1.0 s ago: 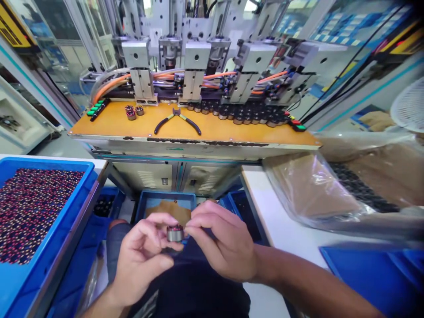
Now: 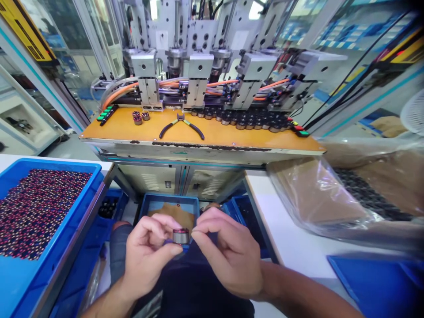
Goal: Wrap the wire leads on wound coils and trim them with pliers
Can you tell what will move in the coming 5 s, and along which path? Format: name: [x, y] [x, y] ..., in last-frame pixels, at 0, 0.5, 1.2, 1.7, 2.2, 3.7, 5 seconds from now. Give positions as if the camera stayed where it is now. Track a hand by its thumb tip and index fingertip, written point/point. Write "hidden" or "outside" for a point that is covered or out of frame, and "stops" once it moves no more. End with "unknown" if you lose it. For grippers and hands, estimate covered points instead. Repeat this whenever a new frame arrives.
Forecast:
red wire-wound coil: [181, 236] [180, 233] [182, 228] [181, 234] [173, 234] [134, 228] [150, 229]
cutting pliers with black and green handles: [181, 124] [181, 124] [181, 124] [181, 124] [181, 124] [201, 192] [188, 256]
left hand: [180, 245]/[165, 242] [180, 246]/[171, 234] [191, 247]/[185, 217] [183, 242]/[186, 226] [171, 243]/[180, 233] [134, 237]/[136, 231] [148, 241]/[154, 232]
right hand: [197, 229]/[196, 239] [181, 248]/[181, 241] [190, 235]/[187, 229] [189, 237]/[185, 238] [212, 240]/[199, 234] [203, 206]/[188, 185] [191, 279]/[172, 242]

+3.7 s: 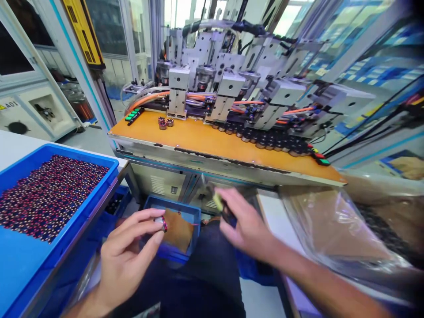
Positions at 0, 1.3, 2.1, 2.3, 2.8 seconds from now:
red wire-wound coil: [161, 224] [174, 228] [175, 236] stops
cutting pliers with black and green handles: [219, 201] [206, 260] [210, 268] [207, 266] [207, 264]
left hand: [158, 233]/[165, 227] [169, 239]/[180, 232] [167, 252]/[160, 231] [167, 253]/[161, 227] [167, 253]/[162, 224]
right hand: [222, 215]/[210, 192] [208, 286]/[194, 245] [222, 312]/[197, 253] [217, 306]/[201, 247] [216, 311]/[204, 250]

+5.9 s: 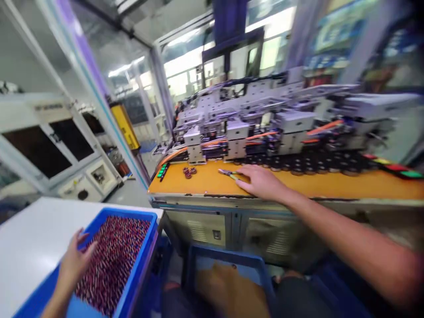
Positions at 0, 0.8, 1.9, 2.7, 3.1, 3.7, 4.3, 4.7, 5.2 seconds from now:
cutting pliers with black and green handles: [236, 178] [237, 174] [246, 180] stops
red wire-wound coil: [187, 170] [178, 184] [240, 300] [244, 312] outside outside outside outside outside
right hand: [238, 180]/[236, 174] [239, 179]/[240, 176] outside [257, 317]/outside outside [265, 313]/outside outside outside [271, 310]/outside

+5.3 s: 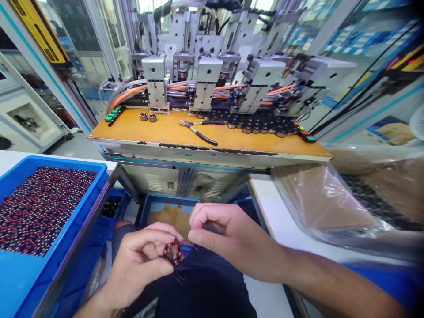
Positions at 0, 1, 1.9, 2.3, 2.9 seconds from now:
red wire-wound coil: [173, 254] [168, 266] [167, 269] [174, 261] [181, 248]
left hand: [173, 267]/[173, 241] [172, 299]/[175, 251] [165, 301]/[175, 259] [173, 291]/[181, 252] [188, 282]/[184, 229]
right hand: [185, 239]/[196, 244] [179, 259]/[186, 274] [184, 283]/[179, 267] [185, 274]/[184, 263] [195, 245]/[190, 252]

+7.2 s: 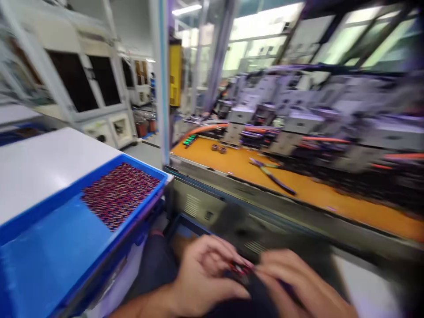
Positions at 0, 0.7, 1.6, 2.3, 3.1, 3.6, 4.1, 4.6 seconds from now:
cutting pliers with black and green handles: [270, 173] [270, 173] [270, 173] [270, 173] [270, 173] [275, 180] [260, 300] [256, 295]
red wire-wound coil: [240, 269] [249, 258] [262, 262] [248, 255] [244, 255] [220, 231] [227, 234] [227, 239]
left hand: [254, 316]/[233, 262] [250, 279]/[245, 258] [261, 273]/[268, 253] [245, 264]/[257, 253] [237, 265]/[256, 265] [214, 240]/[226, 237] [222, 243]/[233, 239] [220, 249]/[234, 244]
right hand: [259, 267]/[253, 272] [261, 274]/[256, 274] [272, 276]/[271, 265] [304, 284]/[300, 280] [277, 187]/[281, 187] [278, 194]/[279, 181] outside/[259, 268] outside/[266, 267]

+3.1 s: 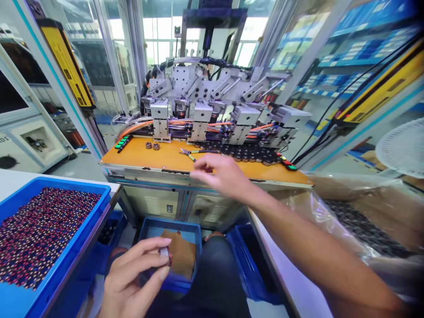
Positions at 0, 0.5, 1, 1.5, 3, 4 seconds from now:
cutting pliers with black and green handles: [192, 155] [200, 167] [197, 278] [191, 278] [194, 281] [204, 244]
red wire-wound coil: [165, 255] [145, 242] [154, 240] [155, 245] [160, 250] [157, 250]
left hand: [163, 267]/[171, 262] [143, 253]/[147, 247] [152, 250]/[157, 243] [152, 257]/[157, 248] [152, 271]/[140, 258] [156, 263]/[142, 244]
right hand: [190, 177]/[193, 176] [199, 179]/[199, 168] [205, 307]/[183, 257] [202, 312]/[180, 258] outside/[181, 259] [205, 256]/[185, 227]

